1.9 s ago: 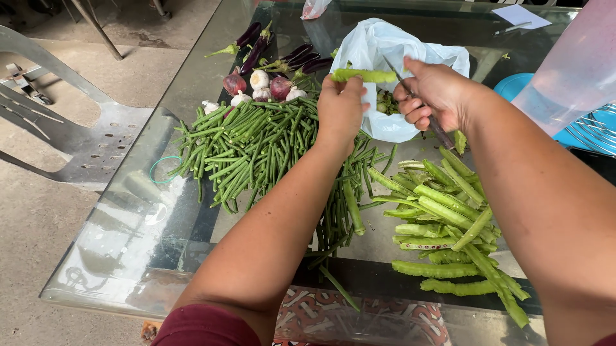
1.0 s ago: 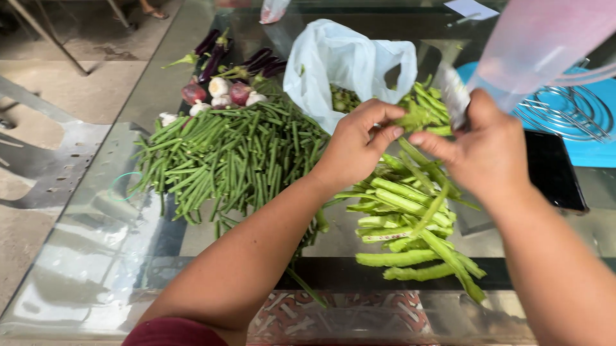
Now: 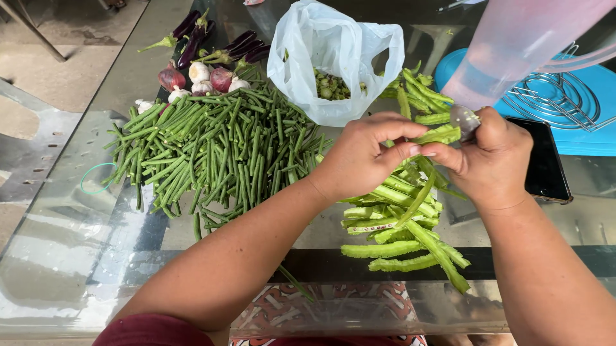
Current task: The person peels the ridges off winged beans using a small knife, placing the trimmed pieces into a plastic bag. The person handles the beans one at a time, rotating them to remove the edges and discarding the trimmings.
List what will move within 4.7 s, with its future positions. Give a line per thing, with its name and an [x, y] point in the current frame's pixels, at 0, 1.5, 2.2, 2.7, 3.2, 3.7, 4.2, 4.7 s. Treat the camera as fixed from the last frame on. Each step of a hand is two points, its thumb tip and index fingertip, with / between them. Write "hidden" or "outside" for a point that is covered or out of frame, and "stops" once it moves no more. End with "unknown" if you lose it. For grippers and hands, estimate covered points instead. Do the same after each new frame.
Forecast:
small knife: [465, 123] [455, 113] [438, 159] [475, 96] [432, 102] [387, 94] [369, 90] [379, 95]
winged bean: [435, 136] [463, 113] [423, 148] [418, 157] hidden hidden hidden hidden
winged bean: hidden hidden hidden [440, 115] [402, 112] [350, 76] [334, 73] [304, 51]
left hand: [414, 148]/[426, 130] [436, 149]/[441, 130] [418, 166]/[425, 128] [407, 186]/[425, 164] [401, 118]/[391, 95] [338, 91]/[345, 86] [326, 81]/[331, 79] [291, 63]/[296, 62]
right hand: [421, 153]/[470, 134] [434, 138]/[439, 131] [459, 142]/[439, 177] [456, 114]/[477, 110] [426, 119]/[430, 94] [361, 54]/[376, 94] [340, 56]/[363, 89] [359, 20]/[360, 79]

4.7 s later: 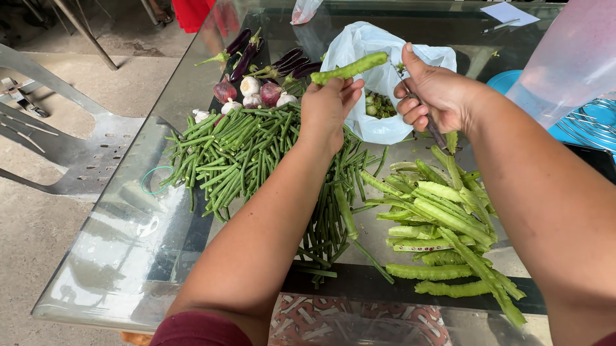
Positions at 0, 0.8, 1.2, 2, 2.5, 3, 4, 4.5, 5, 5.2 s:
small knife: [422, 111] [408, 102] [472, 122] [479, 142] [472, 148] [516, 123] [517, 136] [481, 141] [500, 139] [494, 141]
winged bean: [350, 68] [353, 76] [432, 135] [453, 150] [453, 155] [487, 142] [490, 150] stops
left hand: [338, 79]/[342, 78] [346, 81]/[346, 78] [434, 134]/[430, 135] [443, 163]/[448, 150] [448, 166]/[450, 153] [464, 172]/[463, 162] [461, 172]/[463, 162] [459, 169]/[455, 163] [458, 169]/[463, 158] [457, 170]/[461, 158]
right hand: [408, 42]/[404, 95] [388, 65]/[401, 101] [462, 95]/[463, 126] [444, 160]/[492, 153] [448, 164]/[481, 151] [491, 143]/[493, 137] [472, 164]/[499, 153] [464, 160]/[474, 150] [465, 161]/[486, 154] [467, 162]/[485, 156]

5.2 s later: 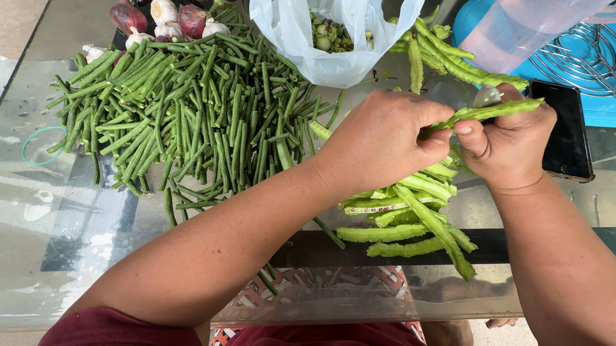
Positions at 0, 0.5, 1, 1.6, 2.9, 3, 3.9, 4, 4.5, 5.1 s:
small knife: [487, 98] [504, 88] [474, 98] [490, 141] [406, 44] [392, 38] [384, 41] [385, 41] [462, 74] [450, 125]
winged bean: [486, 112] [506, 101] [507, 96] [426, 139] hidden hidden hidden hidden hidden hidden
short winged bean: [415, 64] [415, 64] [415, 64] [415, 64] [356, 2] [344, 11] outside outside [418, 101] [414, 135]
left hand: [443, 139]/[449, 123] [459, 141]/[442, 135] [449, 134]/[450, 123] [403, 116]/[391, 115] [359, 5]/[346, 8] [346, 2]/[332, 9] outside outside [431, 110]/[430, 100] [425, 151]/[432, 129]
right hand: [453, 126]/[472, 116] [484, 110]/[479, 128] [453, 123]/[459, 118] [489, 94]/[486, 151] outside/[396, 30] outside/[386, 28] outside/[376, 32] outside/[381, 35] [449, 71]/[449, 102] [421, 156]/[473, 132]

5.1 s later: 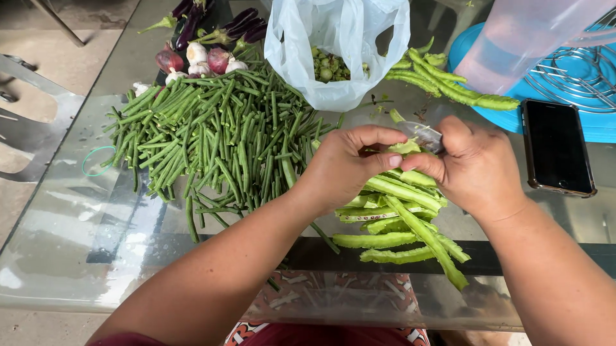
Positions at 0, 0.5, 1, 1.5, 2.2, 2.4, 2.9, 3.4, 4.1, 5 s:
small knife: [426, 137] [438, 132] [422, 137] [438, 124] [408, 148] [403, 170] [474, 138] [570, 95] [419, 132] [360, 96]
short winged bean: [402, 148] [400, 149] [407, 149] [434, 128] [432, 124] [413, 162] [413, 159] hidden hidden hidden
winged bean: hidden hidden hidden hidden hidden hidden hidden [475, 64] [389, 125] [287, 65]
left hand: [401, 161]/[408, 141] [405, 164]/[386, 94] [415, 167]/[386, 96] [412, 162]/[406, 144] [408, 178]/[401, 124] [394, 163]/[417, 150] [402, 181]/[419, 142] [465, 66]/[469, 60] [384, 127]/[385, 111] [268, 66]/[277, 68]
right hand: [402, 165]/[449, 143] [405, 158]/[447, 138] [406, 153]/[438, 147] [413, 149]/[436, 132] [425, 148]/[434, 165] [422, 202]/[429, 201] [483, 139]/[500, 171] [536, 91]/[572, 113] [398, 114]/[410, 146] [320, 29]/[339, 76]

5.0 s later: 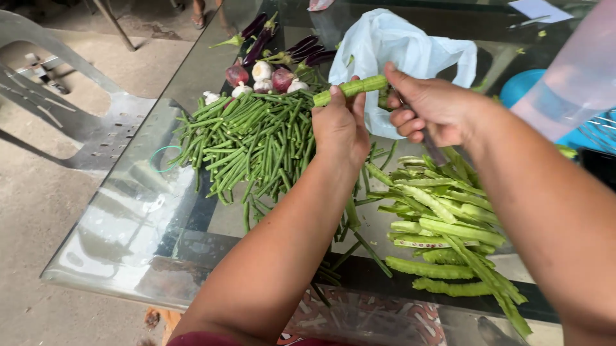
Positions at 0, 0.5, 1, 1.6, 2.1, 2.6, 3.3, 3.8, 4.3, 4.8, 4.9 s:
small knife: [416, 123] [412, 106] [451, 93] [496, 162] [504, 160] [496, 159] [513, 128] [500, 139] [476, 146] [452, 162] [465, 163]
winged bean: [350, 89] [368, 76] [420, 102] [462, 174] [457, 170] [456, 172] [485, 153] [484, 159] [484, 150] [473, 150] [476, 157]
left hand: [331, 88]/[336, 90] [358, 74]/[352, 77] [422, 90]/[421, 81] [457, 188]/[466, 164] [461, 188]/[466, 158] [464, 187]/[467, 158] [463, 183]/[457, 155] [471, 191]/[471, 152] [467, 184]/[466, 148] [484, 200]/[463, 127] [467, 198]/[468, 124]
right hand: [389, 64]/[399, 104] [397, 62]/[406, 97] [446, 48]/[435, 89] [458, 191]/[509, 167] [460, 184]/[512, 165] [458, 184]/[503, 165] [501, 146]/[504, 147] [468, 177]/[484, 148] [461, 174]/[464, 155] [469, 170]/[464, 193] [495, 174]/[472, 205]

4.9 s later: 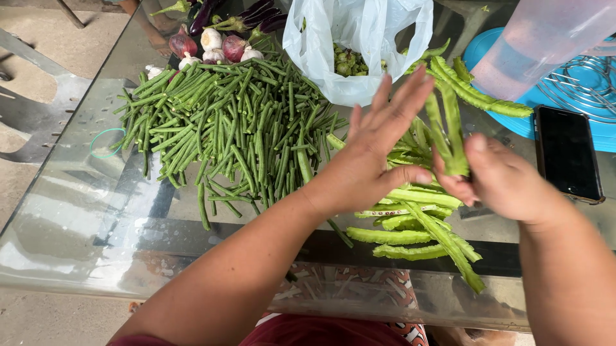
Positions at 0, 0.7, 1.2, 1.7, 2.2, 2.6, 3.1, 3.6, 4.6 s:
small knife: [437, 137] [503, 139] [546, 80] [463, 136] [412, 74] [411, 84] [409, 78] [411, 73] [521, 98]
winged bean: [449, 130] [422, 149] hidden hidden hidden hidden hidden hidden hidden
long curved winged bean: [479, 100] [477, 77] [476, 60] [358, 82] [331, 72] [354, 98] [352, 86] [347, 89] [435, 121]
left hand: [437, 178]/[435, 92] [405, 159]/[407, 145] [421, 133]/[401, 92] [345, 78]/[344, 71] [334, 79]/[324, 60] [352, 82]/[351, 79] [349, 79]/[349, 79] [345, 88]/[351, 90] [404, 147]/[414, 117]
right hand: [468, 147]/[446, 182] [482, 108]/[483, 132] [512, 124]/[527, 107] [433, 69]/[429, 113] [381, 26]/[401, 69] [381, 8]/[389, 74] [370, 34]/[399, 77] [385, 23]/[394, 65] [452, 135]/[513, 118]

